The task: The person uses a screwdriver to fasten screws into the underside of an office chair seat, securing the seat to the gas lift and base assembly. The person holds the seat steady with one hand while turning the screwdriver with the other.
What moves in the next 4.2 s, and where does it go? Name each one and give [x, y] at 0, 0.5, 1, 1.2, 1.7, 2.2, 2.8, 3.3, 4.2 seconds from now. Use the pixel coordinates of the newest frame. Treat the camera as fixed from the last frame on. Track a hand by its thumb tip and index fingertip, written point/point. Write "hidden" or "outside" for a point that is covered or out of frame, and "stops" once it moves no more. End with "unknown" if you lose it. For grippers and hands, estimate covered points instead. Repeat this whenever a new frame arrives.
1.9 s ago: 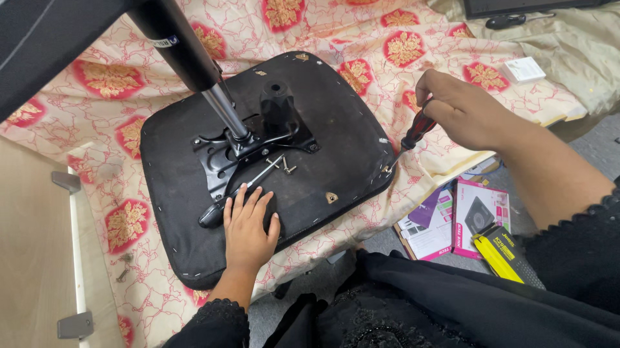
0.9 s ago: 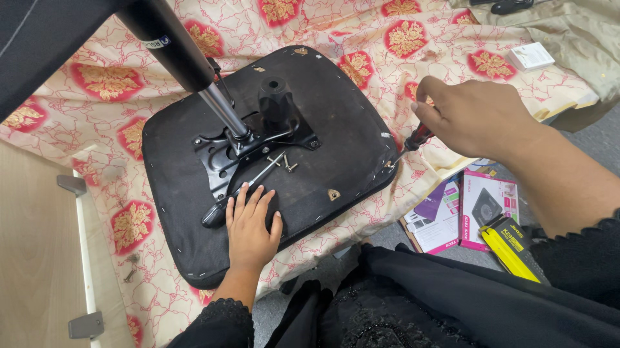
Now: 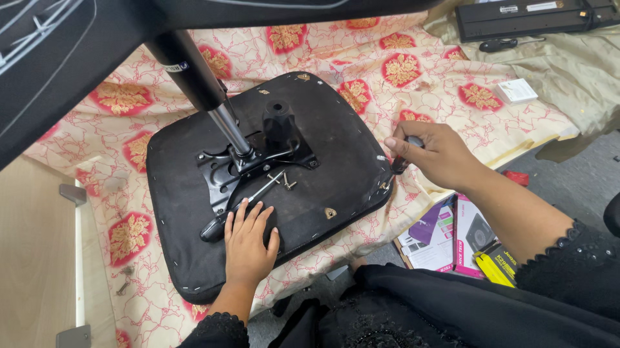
right hand: [388, 143]/[394, 155] [402, 136]/[413, 136] [411, 147]/[428, 144] [409, 139]/[411, 138] [413, 131]/[404, 127] [408, 141]/[426, 133] [401, 139]/[400, 146] [398, 142]/[397, 132] [389, 139]/[394, 135]

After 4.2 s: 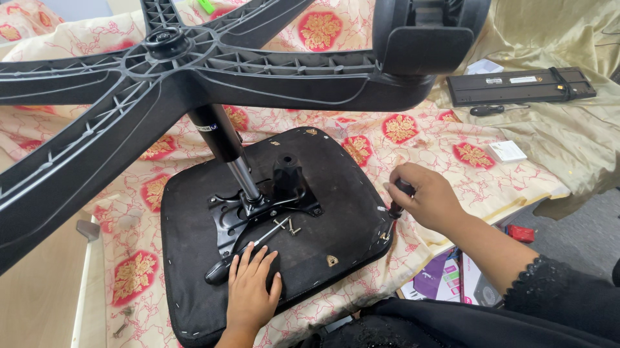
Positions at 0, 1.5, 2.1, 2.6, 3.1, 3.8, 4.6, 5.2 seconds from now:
right hand: [388, 187]/[392, 184] [394, 187]/[389, 181] [394, 185]/[398, 187] [404, 182]/[424, 191] [394, 185]/[387, 189] [397, 183]/[406, 191] [396, 186]/[399, 185] [393, 191]/[402, 191]

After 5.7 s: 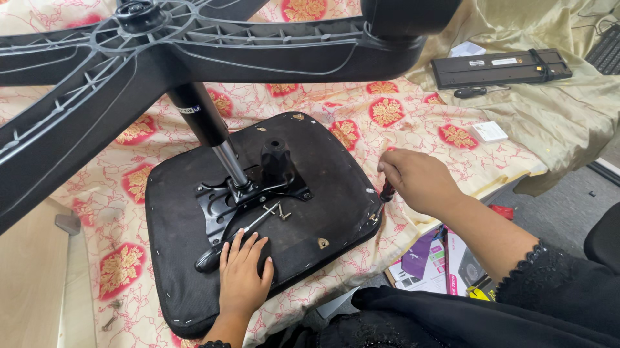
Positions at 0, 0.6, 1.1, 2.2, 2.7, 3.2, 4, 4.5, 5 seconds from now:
red and black screwdriver: [388, 189] [386, 186] [385, 187] [397, 186] [400, 194] [396, 195] [400, 195] [397, 193] [395, 196]
right hand: [382, 168]/[385, 169] [387, 184]/[385, 174] [380, 179]/[389, 172] [406, 189]/[399, 172] [401, 197]/[409, 187] [403, 204]/[393, 194] [412, 202]/[397, 190] [404, 200]/[397, 193] [404, 198]/[405, 190]

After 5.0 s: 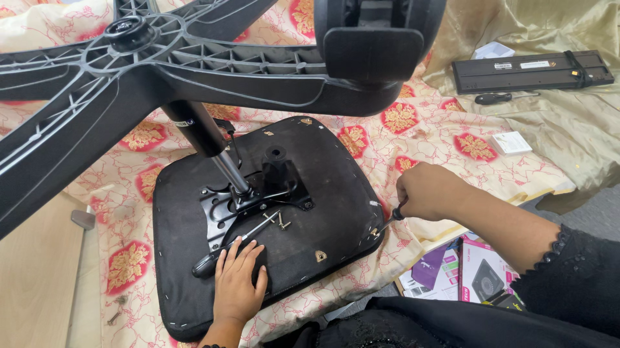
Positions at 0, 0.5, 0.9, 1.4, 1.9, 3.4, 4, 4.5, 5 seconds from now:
red and black screwdriver: [399, 211] [397, 215] [404, 213] [406, 214] [398, 206] [405, 207] [431, 189] [379, 218] [374, 213]
left hand: [262, 268]/[261, 247] [263, 268]/[262, 247] [263, 268]/[261, 247] [263, 269]/[262, 248] [263, 267]/[262, 246] [264, 266]/[262, 245] [262, 265]/[260, 246] [282, 254]/[285, 233] [290, 231]/[286, 221]
right hand: [408, 214]/[410, 205] [411, 220]/[395, 212] [411, 218]/[411, 207] [422, 223]/[408, 207] [404, 213]/[400, 200] [404, 210]/[411, 195] [423, 198]/[438, 178] [371, 225]/[382, 207] [364, 222]/[374, 204]

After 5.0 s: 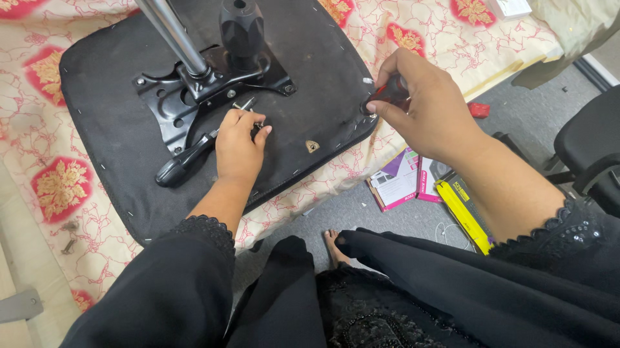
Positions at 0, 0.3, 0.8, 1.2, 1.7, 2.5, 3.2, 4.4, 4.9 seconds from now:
red and black screwdriver: [386, 96] [386, 92] [378, 90] [378, 86] [383, 86] [388, 87] [367, 102] [345, 109] [336, 105]
silver screw: [261, 126] [265, 130] [299, 140] [313, 146] [316, 145] [317, 147] [317, 149] [322, 146] [326, 143]
left hand: [269, 132]/[262, 121] [270, 133]/[263, 127] [303, 141]/[300, 122] [312, 146]/[316, 131] [313, 146]/[311, 119] [317, 151]/[313, 122] [318, 153]/[313, 119] [328, 152]/[324, 141] [328, 149]/[326, 146]
right hand: [372, 109]/[386, 84] [370, 103]/[388, 79] [362, 101]/[378, 78] [363, 96]/[378, 73] [368, 95]/[383, 74] [379, 91]/[402, 61] [360, 106]/[381, 76] [329, 100]/[362, 97] [354, 121]/[331, 112]

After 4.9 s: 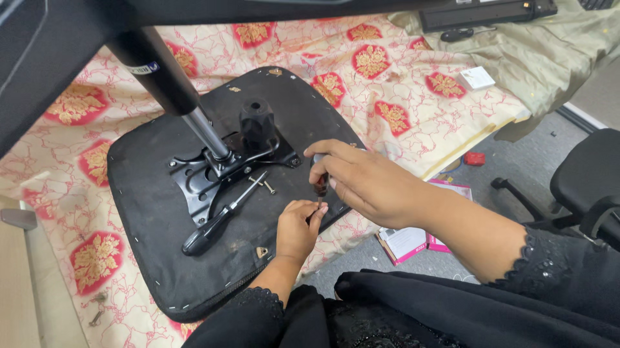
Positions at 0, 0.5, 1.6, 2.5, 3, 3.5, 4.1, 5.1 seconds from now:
red and black screwdriver: [321, 177] [330, 179] [322, 182] [330, 178] [336, 189] [344, 181] [332, 182] [329, 182]
right hand: [337, 189]/[318, 183] [317, 178]/[336, 163] [308, 168]/[335, 160] [328, 177]/[333, 158] [332, 178]/[360, 171] [347, 169]/[331, 144] [332, 183]/[330, 164] [326, 182]/[331, 160]

